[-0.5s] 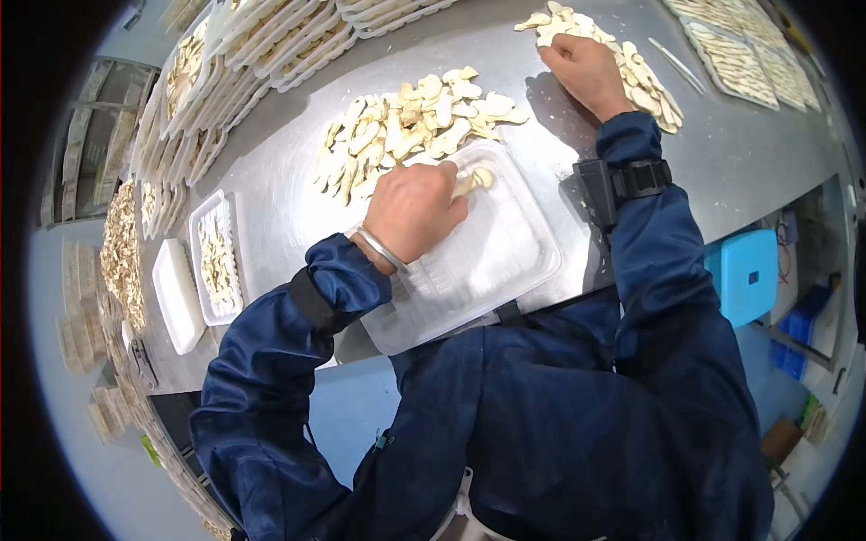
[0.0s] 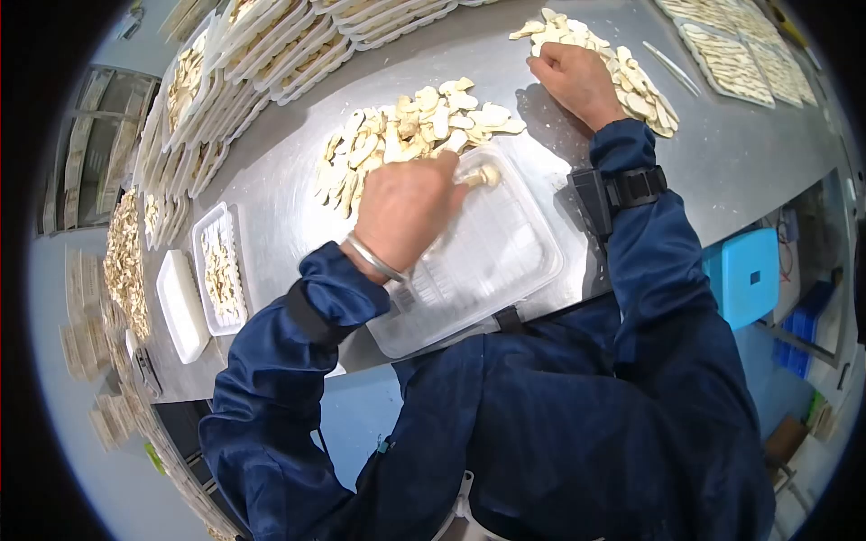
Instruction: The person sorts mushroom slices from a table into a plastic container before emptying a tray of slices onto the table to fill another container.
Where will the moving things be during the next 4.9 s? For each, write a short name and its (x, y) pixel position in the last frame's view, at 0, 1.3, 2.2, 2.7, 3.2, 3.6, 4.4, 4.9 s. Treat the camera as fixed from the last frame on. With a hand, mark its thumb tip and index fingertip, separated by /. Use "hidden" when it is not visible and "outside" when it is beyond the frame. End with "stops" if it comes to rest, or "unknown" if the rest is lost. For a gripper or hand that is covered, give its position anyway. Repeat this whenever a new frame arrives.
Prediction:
wide white mushroom slice: (492, 115) (486, 203) (486, 195) stops
long white mushroom slice: (505, 126) (505, 126) (508, 116) (509, 215) (500, 210) stops
small oval mushroom slice: hidden (482, 109) (482, 109) (482, 109) (482, 109) (486, 109) (518, 224) (515, 228)
left hand: (461, 184)/(449, 169) (482, 198)/(469, 198) (495, 124)/(491, 109) (497, 225)/(491, 206) (443, 111)/(442, 104) (476, 108)/(477, 101) (506, 218)/(501, 214) (453, 138)/(443, 123)

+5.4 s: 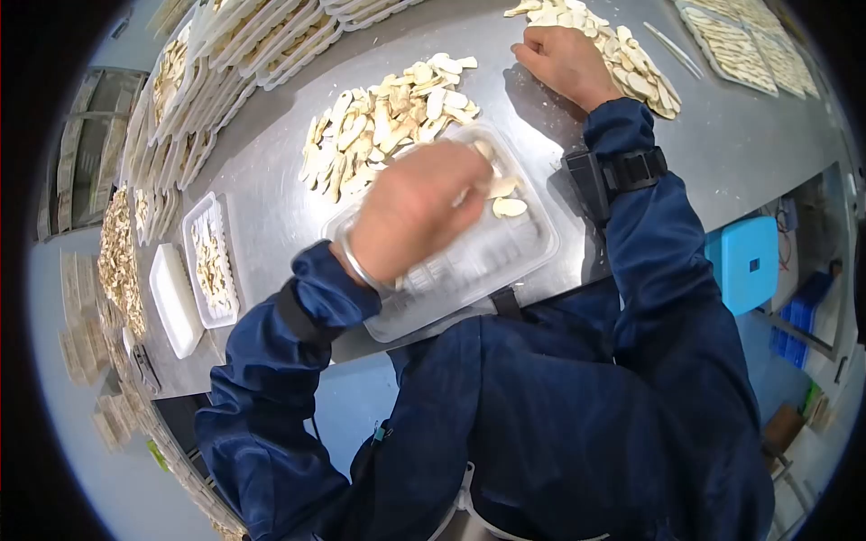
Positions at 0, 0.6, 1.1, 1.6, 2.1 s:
left hand: (474, 188)/(475, 178) (490, 251)/(506, 236) (469, 232)/(476, 212) (505, 247)/(491, 227) (504, 220)/(506, 201)

